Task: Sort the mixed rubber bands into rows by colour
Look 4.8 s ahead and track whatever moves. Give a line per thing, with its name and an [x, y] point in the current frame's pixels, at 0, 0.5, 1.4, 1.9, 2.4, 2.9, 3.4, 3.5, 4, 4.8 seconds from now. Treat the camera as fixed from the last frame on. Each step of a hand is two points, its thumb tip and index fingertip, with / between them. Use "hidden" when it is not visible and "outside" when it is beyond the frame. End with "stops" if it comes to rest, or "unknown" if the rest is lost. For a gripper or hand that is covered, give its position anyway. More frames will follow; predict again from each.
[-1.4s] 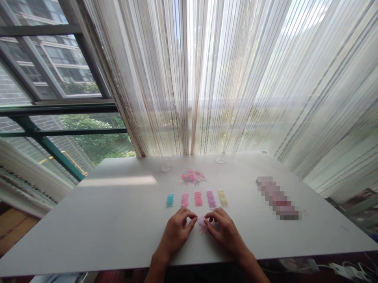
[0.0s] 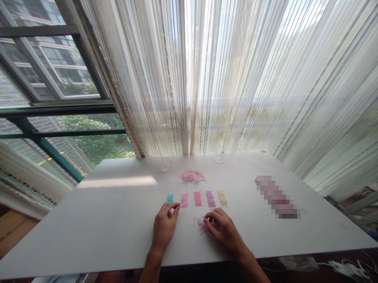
left hand: [179, 206]/[180, 205] [178, 208]/[181, 205] [181, 207]/[182, 205] [185, 207]/[182, 205] [185, 206]/[180, 205] [186, 206]/[180, 204] [185, 205]/[180, 203] [185, 206]/[180, 204] [200, 221]/[201, 216] [197, 221]/[200, 220]

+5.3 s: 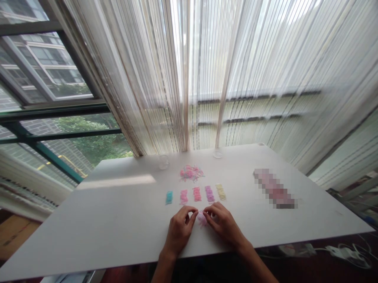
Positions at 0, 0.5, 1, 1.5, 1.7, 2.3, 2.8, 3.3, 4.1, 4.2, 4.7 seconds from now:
pink rubber band: [199, 211] [200, 212] [193, 203] [183, 201] hidden hidden hidden hidden hidden hidden hidden
purple rubber band: hidden hidden hidden hidden hidden [207, 207] [212, 201] [212, 203] [211, 201] hidden hidden
left hand: [196, 213]/[198, 213] [197, 215]/[199, 213] [191, 204]/[192, 204] [182, 202]/[184, 202] [195, 204]/[197, 204] [201, 209]/[203, 208] [190, 212]/[192, 212] [191, 215]/[193, 213] [190, 215]/[191, 218] [190, 215]/[192, 217] [194, 220]/[196, 217]
right hand: [205, 212]/[203, 215] [206, 212]/[204, 216] [206, 212]/[205, 217] [207, 212]/[205, 216] [209, 208]/[207, 204] [212, 207]/[209, 209] [215, 201]/[212, 201] [216, 205]/[213, 206] [206, 211]/[203, 211] [204, 212]/[201, 210] [203, 214]/[199, 216]

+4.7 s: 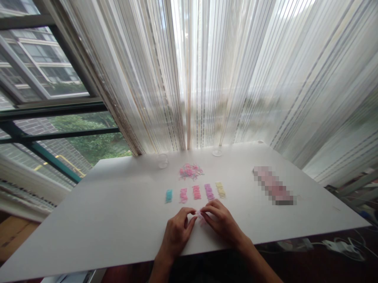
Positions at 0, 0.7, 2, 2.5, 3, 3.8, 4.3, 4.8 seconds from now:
purple rubber band: [200, 211] [200, 211] [212, 199] [213, 198] [213, 199] [211, 199] hidden hidden
left hand: [194, 218]/[196, 215] [192, 215]/[195, 215] [193, 216]/[195, 215] [193, 216]/[195, 216] [193, 216]/[196, 217] [199, 224]/[200, 224] [195, 221]/[197, 224] [195, 220]/[197, 223]
right hand: [203, 212]/[199, 214] [203, 214]/[201, 214] [215, 200]/[212, 202] [217, 198]/[214, 199] [216, 199]/[214, 199] [211, 221]/[207, 221] [210, 223]/[208, 223] [209, 219]/[207, 221]

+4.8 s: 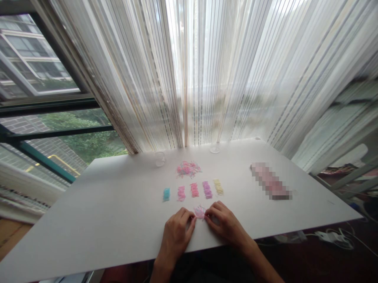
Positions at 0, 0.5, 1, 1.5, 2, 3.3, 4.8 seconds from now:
pink rubber band: hidden hidden [202, 214] [203, 213] [202, 213] [200, 212] [179, 201]
left hand: [193, 218]/[195, 221] [201, 217]/[204, 214] [200, 216]/[203, 215] [200, 216]/[202, 215] [199, 215]/[202, 215] [197, 214]/[200, 215] [175, 203]/[177, 202]

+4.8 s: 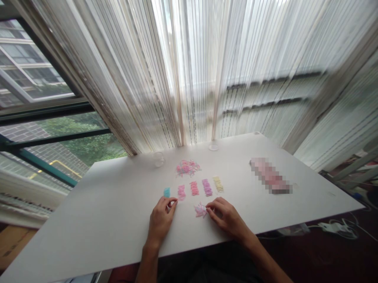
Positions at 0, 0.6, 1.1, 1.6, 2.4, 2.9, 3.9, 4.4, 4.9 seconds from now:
left hand: [176, 202]/[178, 201] [177, 200]/[178, 198] [187, 211]/[188, 207] [196, 213]/[199, 213] [200, 213]/[202, 210] stops

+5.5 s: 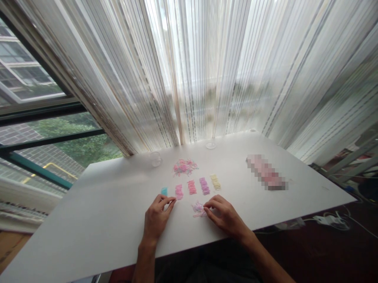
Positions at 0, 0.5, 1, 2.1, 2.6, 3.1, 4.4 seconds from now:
purple rubber band: hidden hidden [204, 204] [209, 195] [207, 199] [207, 196] [207, 194]
left hand: [174, 200]/[176, 199] [176, 201]/[176, 200] [200, 205]/[202, 205] [203, 197]/[204, 197] [199, 200]/[200, 198] [194, 207]/[197, 207] [194, 207]/[196, 207]
right hand: [206, 208]/[204, 210] [206, 208]/[204, 211] [208, 204]/[206, 202] [216, 195]/[213, 192] [214, 202]/[207, 202] [213, 201]/[207, 200] [212, 198]/[209, 199]

